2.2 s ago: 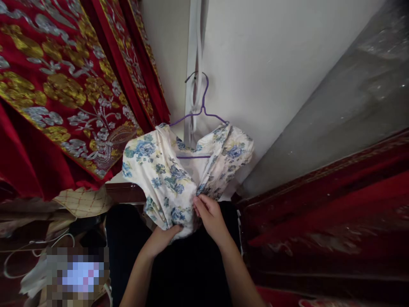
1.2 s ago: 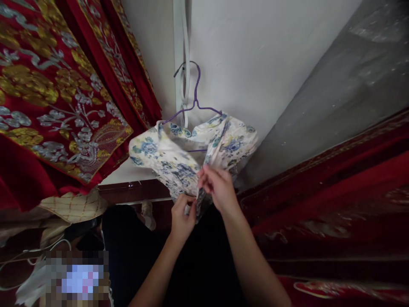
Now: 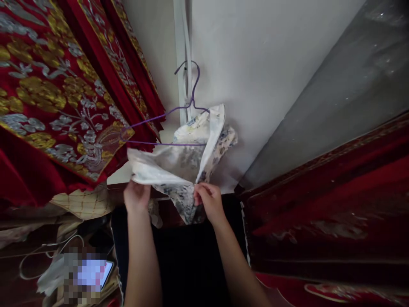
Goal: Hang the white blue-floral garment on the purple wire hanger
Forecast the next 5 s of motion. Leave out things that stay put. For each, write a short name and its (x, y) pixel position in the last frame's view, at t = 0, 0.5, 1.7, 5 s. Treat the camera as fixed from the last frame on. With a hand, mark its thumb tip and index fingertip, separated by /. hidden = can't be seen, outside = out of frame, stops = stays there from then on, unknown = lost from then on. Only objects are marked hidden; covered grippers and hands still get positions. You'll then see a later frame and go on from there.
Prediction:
white blue-floral garment: (185, 169) (191, 205) (178, 188) hidden
left hand: (132, 169)/(141, 173) (181, 188)/(186, 192) (154, 194)/(148, 194) unknown
right hand: (195, 185)/(195, 198) (200, 187)/(193, 197) (205, 149)/(198, 141) (260, 232)/(228, 217)

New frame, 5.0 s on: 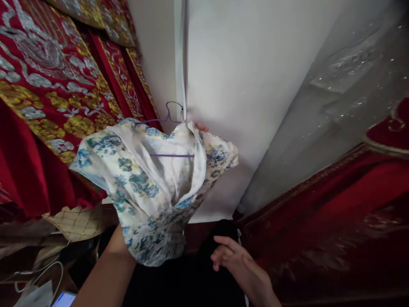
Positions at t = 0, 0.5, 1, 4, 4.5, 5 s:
white blue-floral garment: hidden hidden (157, 192) (180, 217) (184, 216) (180, 205)
right hand: (243, 254)/(216, 239) (219, 236)/(201, 236) (180, 212)/(180, 230) unknown

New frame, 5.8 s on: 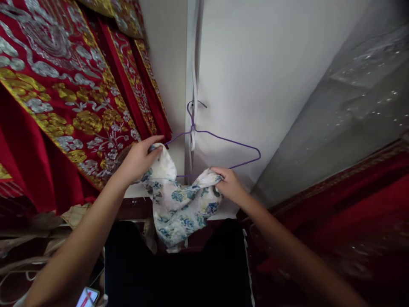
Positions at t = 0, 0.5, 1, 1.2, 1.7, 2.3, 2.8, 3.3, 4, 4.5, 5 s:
white blue-floral garment: (180, 200) (199, 186) (198, 186) (202, 177) (117, 243) (183, 179) (189, 198) (179, 196) (185, 190) (194, 184) (194, 188)
purple wire hanger: (194, 139) (193, 132) (192, 135) (186, 124) (124, 171) (209, 119) (198, 142) stops
left hand: (163, 150)/(165, 140) (158, 141)/(165, 146) (160, 145)/(158, 151) (173, 140)/(164, 146) (144, 127)/(164, 149) (150, 188)/(165, 185) (177, 233)/(171, 218) (180, 237)/(175, 221) (183, 231)/(175, 220) (197, 227)/(199, 232) (200, 158)/(202, 153)
right hand: (213, 181)/(205, 181) (252, 144)/(253, 150) (261, 145)/(238, 154) (266, 131)/(242, 133) (192, 196)/(188, 157) (230, 160)/(235, 144) (218, 196)/(220, 179) (197, 216)/(197, 224) (195, 223)/(197, 234) (210, 153)/(208, 163) (204, 157)/(201, 168)

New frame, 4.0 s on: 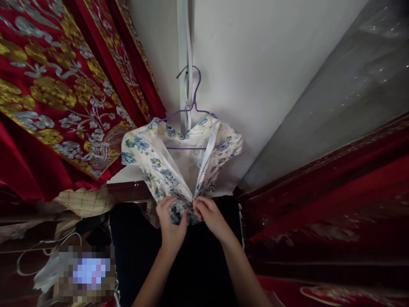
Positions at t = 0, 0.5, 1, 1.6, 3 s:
white blue-floral garment: (182, 171) (191, 164) (190, 167) (188, 170) (179, 191)
left hand: (182, 209)/(173, 199) (196, 204)/(197, 209) (197, 133)/(199, 128) (136, 173)/(139, 180) (143, 202)/(147, 204)
right hand: (193, 201)/(195, 211) (209, 128)/(206, 140) (202, 132)/(198, 145) (198, 189)/(199, 201) (207, 160)/(203, 159)

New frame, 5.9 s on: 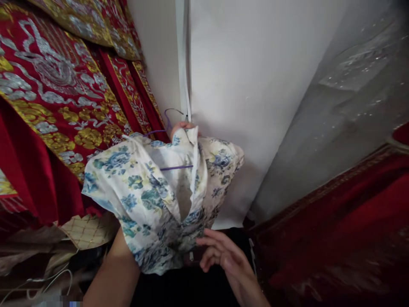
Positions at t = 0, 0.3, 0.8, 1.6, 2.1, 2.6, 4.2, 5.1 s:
white blue-floral garment: hidden hidden hidden (180, 196) (190, 190) (186, 191) (188, 251) (190, 207)
right hand: (226, 256)/(208, 231) (222, 255)/(206, 236) (223, 252)/(211, 248) (198, 228)/(199, 244) (191, 225)/(191, 238) (189, 160)/(188, 171) (181, 219)/(180, 227) (227, 177)/(225, 180)

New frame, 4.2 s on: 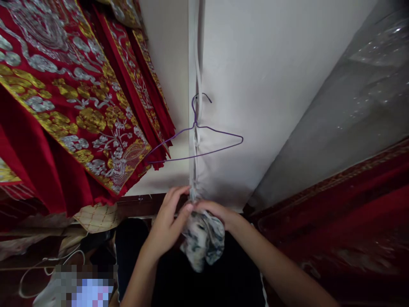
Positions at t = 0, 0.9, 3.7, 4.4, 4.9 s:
white blue-floral garment: (202, 237) (201, 195) (195, 176) (185, 185) (188, 184)
purple wire hanger: (196, 135) (196, 135) (211, 119) (203, 132) (203, 132)
left hand: (193, 208)/(197, 192) (167, 178)/(169, 178) (160, 150)/(165, 149) (175, 213)/(174, 207) (170, 221)/(160, 216)
right hand: (192, 206)/(191, 214) (239, 165)/(237, 168) (238, 133)/(235, 134) (193, 204)/(194, 215) (198, 216)/(199, 227)

